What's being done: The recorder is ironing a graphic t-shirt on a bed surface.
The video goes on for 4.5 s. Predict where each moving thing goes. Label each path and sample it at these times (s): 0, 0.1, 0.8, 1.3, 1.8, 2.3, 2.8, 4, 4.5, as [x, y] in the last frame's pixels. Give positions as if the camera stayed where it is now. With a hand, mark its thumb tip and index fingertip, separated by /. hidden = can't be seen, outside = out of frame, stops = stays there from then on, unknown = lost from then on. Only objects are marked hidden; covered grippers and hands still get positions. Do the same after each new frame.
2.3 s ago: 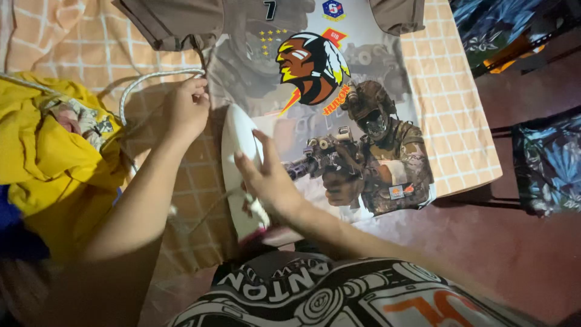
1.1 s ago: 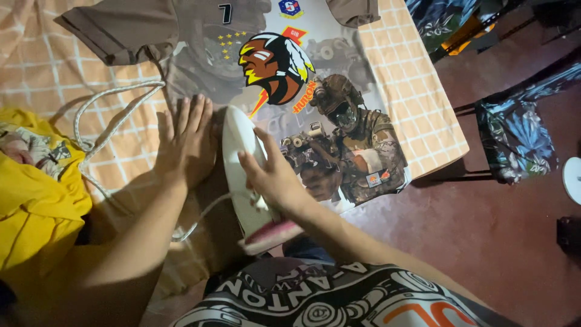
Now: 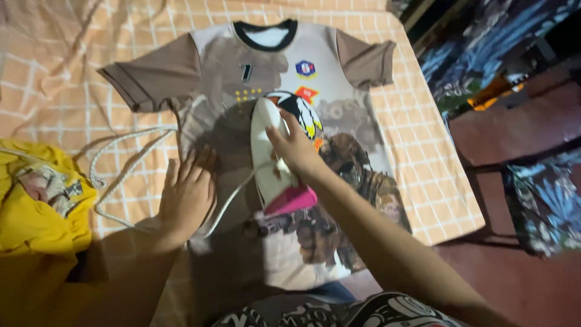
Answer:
white and pink corded iron: [277, 156] [269, 137] [261, 127] [253, 95] [308, 164] [290, 108] [340, 198] [331, 177] [346, 199]
left hand: [214, 178]/[212, 152] [211, 177]/[210, 150] [208, 129]/[211, 95] [201, 123]/[205, 107] [209, 118]/[206, 96] [208, 116]/[205, 95] [255, 110]/[242, 88] [243, 126]/[227, 100] [253, 140]/[232, 109]
right hand: [268, 125]/[277, 111] [258, 102]/[267, 90] [247, 97]/[256, 84] [235, 52]/[248, 42] [309, 142]/[312, 123] [282, 67]/[290, 62] [338, 177]/[343, 158] [326, 149]/[328, 132] [342, 172]/[340, 159]

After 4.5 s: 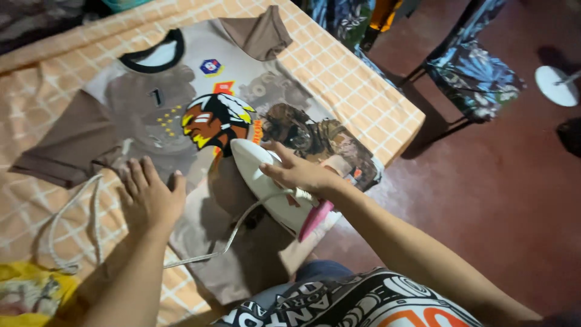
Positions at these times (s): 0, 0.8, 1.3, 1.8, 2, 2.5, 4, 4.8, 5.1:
white and pink corded iron: [280, 188] [262, 212] [247, 198] [227, 149] [267, 170] [313, 189] [320, 169] [215, 70] [235, 113]
left hand: [177, 175]/[142, 156] [175, 178]/[138, 156] [179, 173]/[154, 156] [173, 178]/[148, 160] [174, 179]/[149, 161] [172, 180]/[147, 162] [162, 190]/[136, 171] [164, 199]/[136, 178] [165, 197]/[138, 176]
right hand: [261, 168]/[260, 155] [248, 201]/[246, 175] [233, 180]/[236, 159] [204, 123]/[215, 106] [255, 144]/[260, 130] [313, 163]/[316, 152] [316, 144]/[314, 130] [191, 36]/[198, 31] [213, 82]/[220, 68]

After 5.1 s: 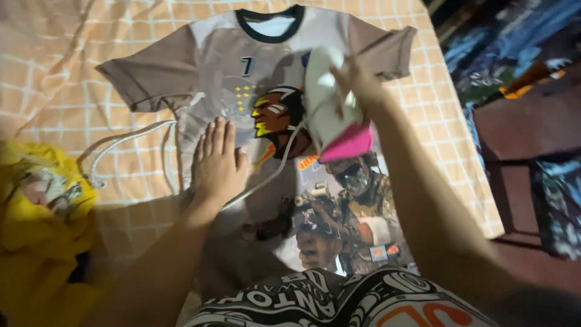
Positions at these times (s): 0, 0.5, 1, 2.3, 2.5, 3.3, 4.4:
white and pink corded iron: [334, 105] [332, 196] [295, 93] [351, 188] [324, 160] [252, 94] [258, 135]
left hand: [243, 152]/[231, 121] [241, 150]/[229, 121] [249, 149]/[231, 122] [206, 112]/[196, 88] [185, 107]/[170, 85] [180, 113]/[159, 88] [193, 186]/[191, 180]
right hand: [333, 68]/[343, 57] [333, 175]/[336, 157] [290, 50]/[303, 45] [353, 163]/[357, 149] [321, 137]/[319, 122] [234, 55]/[246, 45] [234, 108]/[238, 90]

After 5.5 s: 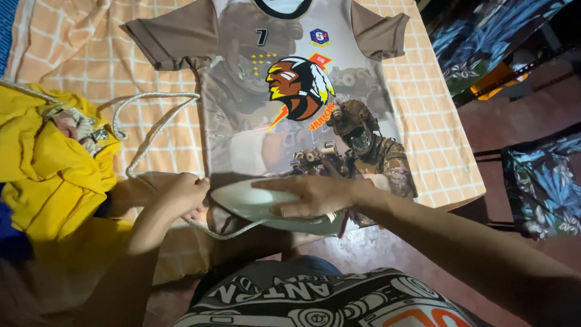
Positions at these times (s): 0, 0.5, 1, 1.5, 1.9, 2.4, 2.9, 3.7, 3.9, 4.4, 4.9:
white and pink corded iron: [281, 205] [303, 224] [289, 181] [258, 143] [251, 106] [250, 81] [268, 115] [312, 155] [324, 164] [329, 93] [363, 170]
left hand: [206, 182]/[202, 198] [215, 201]/[205, 191] [216, 182]/[206, 184] [210, 86]/[210, 72] [216, 99]/[207, 69] [210, 97]/[206, 69] [206, 101]/[209, 74] [211, 97]/[207, 73] [211, 95]/[210, 73] [206, 101]/[205, 78] [203, 101]/[202, 79]
right hand: [277, 216]/[254, 182] [307, 245]/[271, 218] [285, 158]/[278, 138] [244, 113]/[254, 99] [239, 70]/[252, 58] [238, 39]/[250, 33] [258, 85]/[268, 74] [311, 129]/[318, 117] [326, 136]/[329, 126] [332, 56]/[345, 50] [371, 144]/[374, 137]

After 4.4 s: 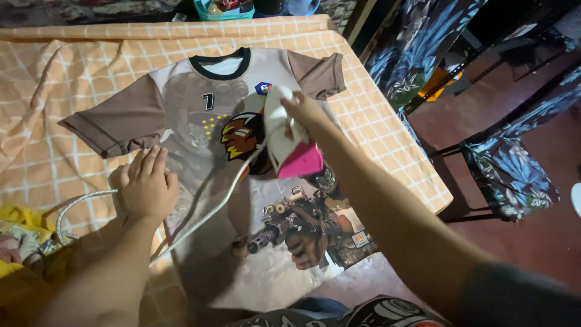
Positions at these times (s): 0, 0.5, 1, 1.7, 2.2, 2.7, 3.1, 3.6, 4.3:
white and pink corded iron: [289, 133] [335, 206] [316, 150] [322, 134] [370, 228] [317, 151] [284, 144] [307, 217] [271, 185]
left hand: [167, 171]/[162, 150] [164, 172]/[159, 151] [161, 174]/[156, 153] [159, 171]/[155, 148] [156, 172]/[146, 152] [166, 248]/[158, 232] [188, 257]/[177, 267] [185, 254]/[175, 259] [117, 247]/[97, 238]
right hand: [282, 100]/[293, 91] [335, 180]/[338, 170] [315, 124]/[316, 116] [320, 107]/[321, 102] [377, 207]/[369, 216] [312, 119]/[309, 132] [271, 112]/[275, 126] [299, 193]/[300, 206] [255, 158]/[260, 169]

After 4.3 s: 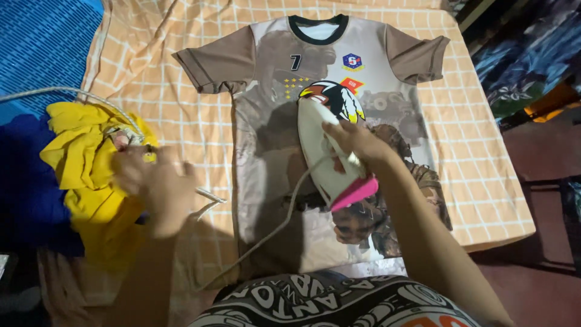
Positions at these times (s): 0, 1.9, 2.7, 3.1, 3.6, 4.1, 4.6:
white and pink corded iron: [331, 154] [325, 147] [272, 197] [304, 140] [187, 107] [227, 128] [227, 128]
brown graphic t-shirt: [329, 141] [329, 141] [329, 141] [329, 141] [329, 141] [329, 141] [288, 143]
bundle of yellow and blue clothes: [93, 177] [97, 184] [137, 163] [137, 163] [137, 163] [137, 163] hidden
left hand: [191, 169]/[178, 156] [119, 145]/[111, 134] [207, 207]/[201, 203] [214, 230]/[218, 237] [156, 271]/[158, 273] [247, 226]/[237, 231] [325, 161]/[325, 155]
right hand: [325, 124]/[325, 137] [326, 112]/[322, 131] [264, 169]/[269, 180] [294, 117]/[294, 123] [191, 165]/[193, 137] [292, 191]/[295, 173] [361, 200]/[382, 189]

